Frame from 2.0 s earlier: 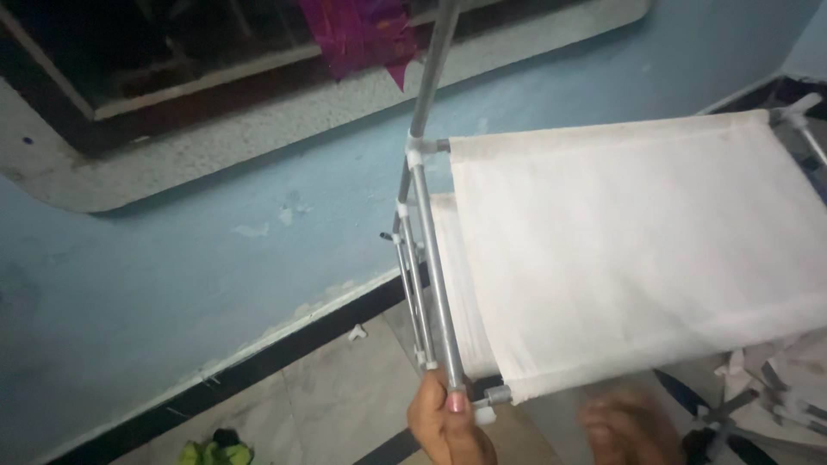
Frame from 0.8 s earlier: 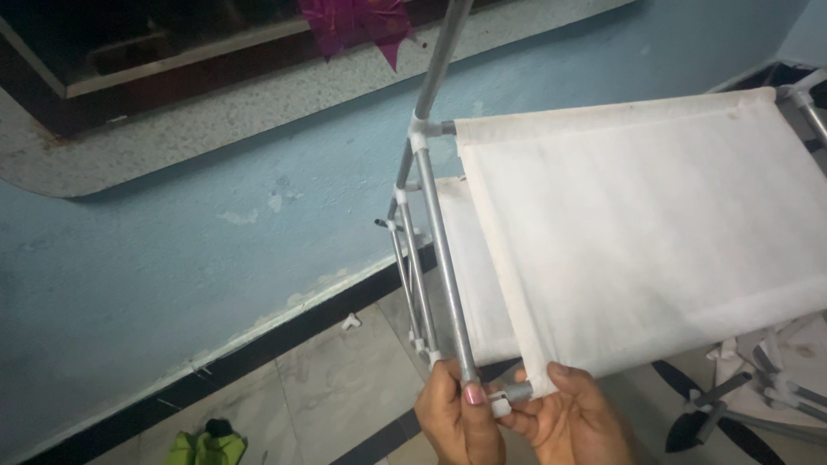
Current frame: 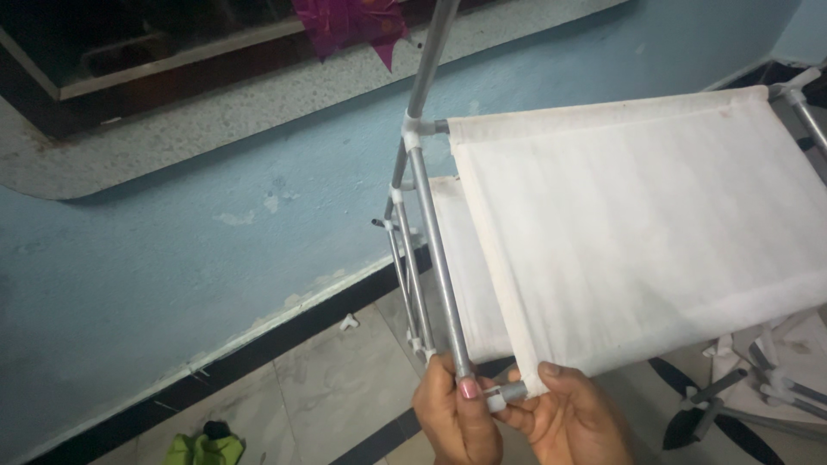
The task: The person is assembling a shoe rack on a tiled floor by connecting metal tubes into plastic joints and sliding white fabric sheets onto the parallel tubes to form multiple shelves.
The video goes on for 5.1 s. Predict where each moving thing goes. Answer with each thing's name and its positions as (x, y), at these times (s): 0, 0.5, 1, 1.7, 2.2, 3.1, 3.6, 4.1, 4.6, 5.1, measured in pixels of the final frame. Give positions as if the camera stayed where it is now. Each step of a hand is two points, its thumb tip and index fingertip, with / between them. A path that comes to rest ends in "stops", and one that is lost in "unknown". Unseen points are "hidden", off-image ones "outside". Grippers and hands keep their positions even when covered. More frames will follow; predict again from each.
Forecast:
white fabric shelf sheet on metal tubes: (640, 230) (638, 231) (643, 233) (643, 231) (649, 233) (658, 230) stops
right hand: (549, 365)/(515, 361) (548, 367)/(515, 360) (551, 363)/(517, 361) (548, 367)/(513, 367) (555, 377)/(522, 378) (513, 417)/(517, 371) (495, 405)/(506, 378) (499, 407)/(514, 376) (500, 413)/(522, 377) (499, 411)/(521, 380)

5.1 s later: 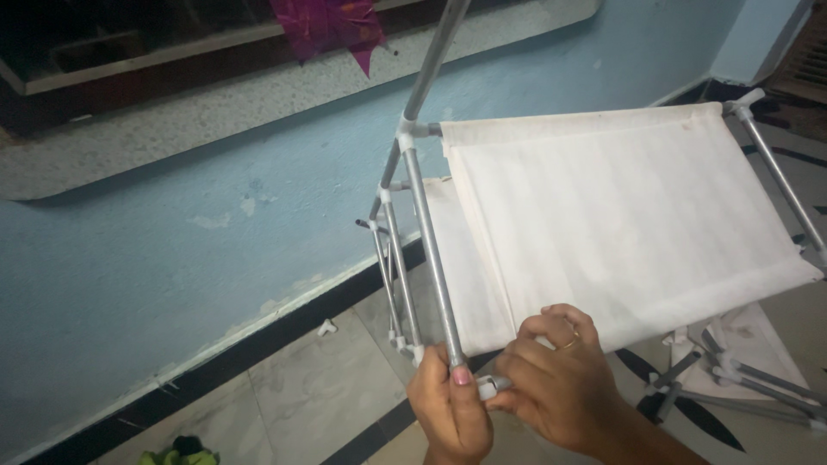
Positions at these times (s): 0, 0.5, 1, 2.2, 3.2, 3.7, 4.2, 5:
white fabric shelf sheet on metal tubes: (620, 222) (619, 221) (625, 224) (617, 232) (620, 232) (617, 232) (594, 226) (574, 242)
left hand: (461, 368)/(469, 359) (458, 368)/(467, 358) (466, 368)/(469, 359) (461, 365)/(470, 366) (470, 369)/(475, 352) (462, 362)/(468, 370) (449, 368)/(456, 369) (488, 380)/(477, 377)
right hand: (485, 402)/(504, 372) (481, 404)/(497, 375) (488, 409)/(497, 370) (478, 407)/(505, 381) (490, 425)/(501, 391) (476, 419)/(494, 384) (523, 420)/(540, 378) (539, 360)/(497, 357)

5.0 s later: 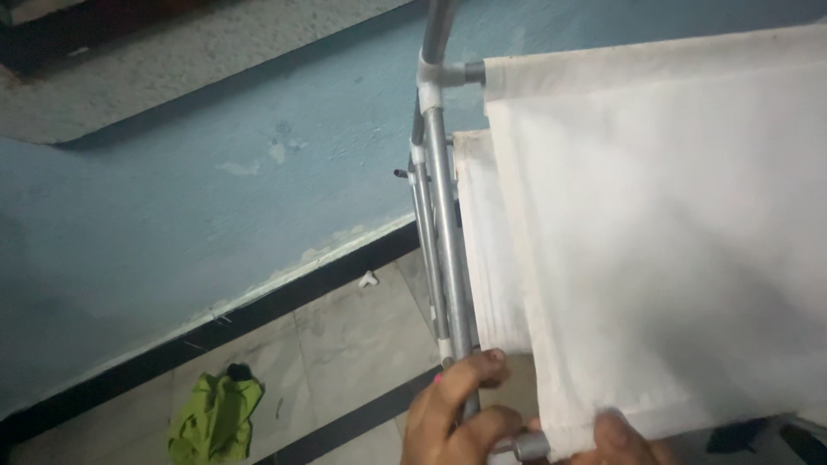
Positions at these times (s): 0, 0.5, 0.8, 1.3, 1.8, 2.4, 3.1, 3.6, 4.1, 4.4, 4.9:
white fabric shelf sheet on metal tubes: (685, 239) (680, 240) (682, 239) (683, 243) (682, 242) (673, 242) (676, 243) (679, 243) (712, 234) (727, 233) (722, 236)
left hand: (520, 423)/(504, 419) (536, 410)/(504, 416) (530, 404)/(507, 414) (535, 413)/(505, 413) (516, 416)/(494, 423) (488, 424)/(483, 386) (528, 432)/(497, 452) (530, 439)/(499, 445) (498, 431)/(486, 403) (502, 434)/(477, 382) (504, 437)/(491, 384)
right hand: (596, 393)/(540, 367) (605, 412)/(556, 372) (601, 411)/(548, 373) (599, 408)/(551, 370) (598, 410)/(551, 371) (597, 411)/(554, 369) (586, 412)/(580, 379) (591, 415)/(584, 370) (586, 402)/(554, 375) (600, 401)/(573, 358) (589, 415)/(550, 404)

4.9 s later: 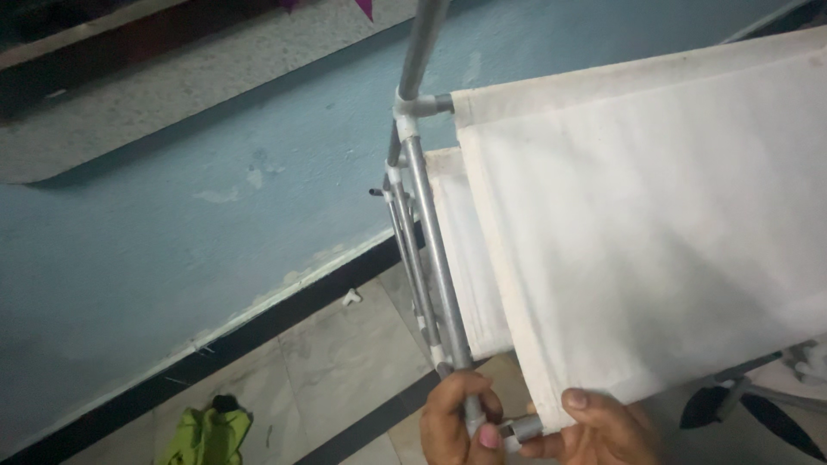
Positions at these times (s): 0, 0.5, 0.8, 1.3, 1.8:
metal tube shoe rack frame with plastic joints: (443, 265) (439, 267) (441, 265) (440, 283) (451, 285)
white fabric shelf sheet on metal tubes: (662, 227) (651, 235) (675, 234) (694, 245) (698, 257)
left hand: (492, 424)/(477, 379) (493, 421)/(485, 374) outside/(478, 365) (416, 444)/(449, 324) (466, 422)/(468, 335)
right hand: (568, 399)/(534, 395) (556, 400)/(549, 347) (574, 411)/(562, 365) (580, 428)/(588, 396) (575, 430)/(582, 407)

